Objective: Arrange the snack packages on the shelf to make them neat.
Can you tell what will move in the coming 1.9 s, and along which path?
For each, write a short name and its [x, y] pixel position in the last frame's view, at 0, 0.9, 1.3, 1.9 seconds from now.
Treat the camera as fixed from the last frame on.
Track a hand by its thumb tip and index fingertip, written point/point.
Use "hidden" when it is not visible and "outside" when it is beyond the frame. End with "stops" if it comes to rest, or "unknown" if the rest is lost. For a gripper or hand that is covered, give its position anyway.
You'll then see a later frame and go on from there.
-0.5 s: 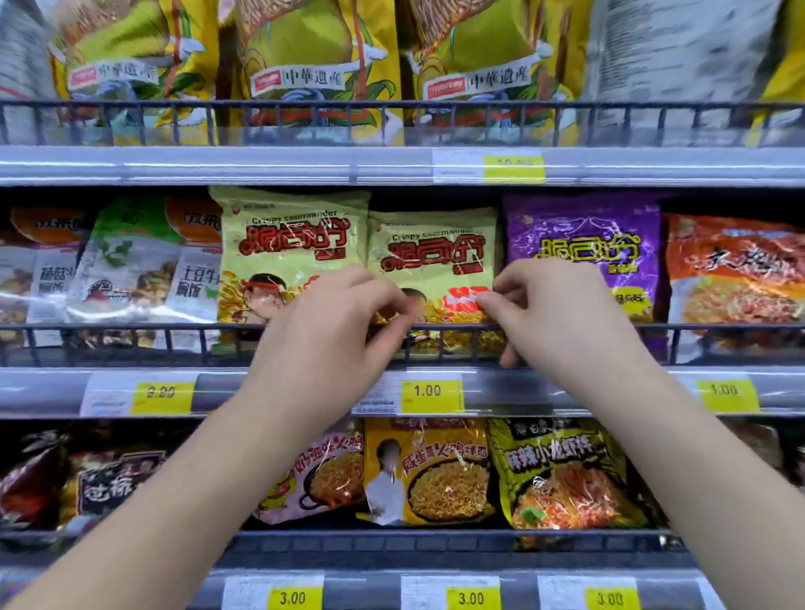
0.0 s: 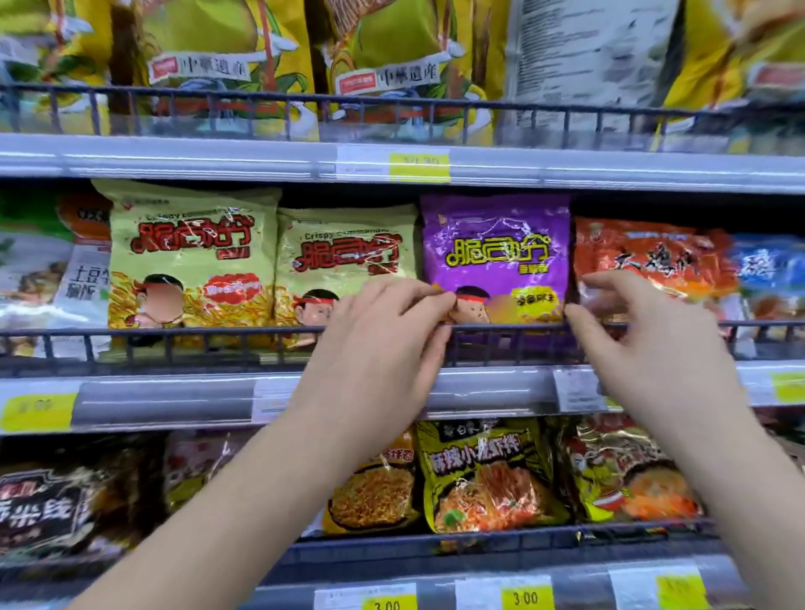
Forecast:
left hand: [441, 331]/[444, 303] [443, 303]/[434, 299] [459, 325]/[443, 284] [410, 356]/[396, 299]
right hand: [562, 307]/[574, 281] [565, 258]/[572, 272] [566, 271]/[565, 278] [529, 320]/[534, 288]

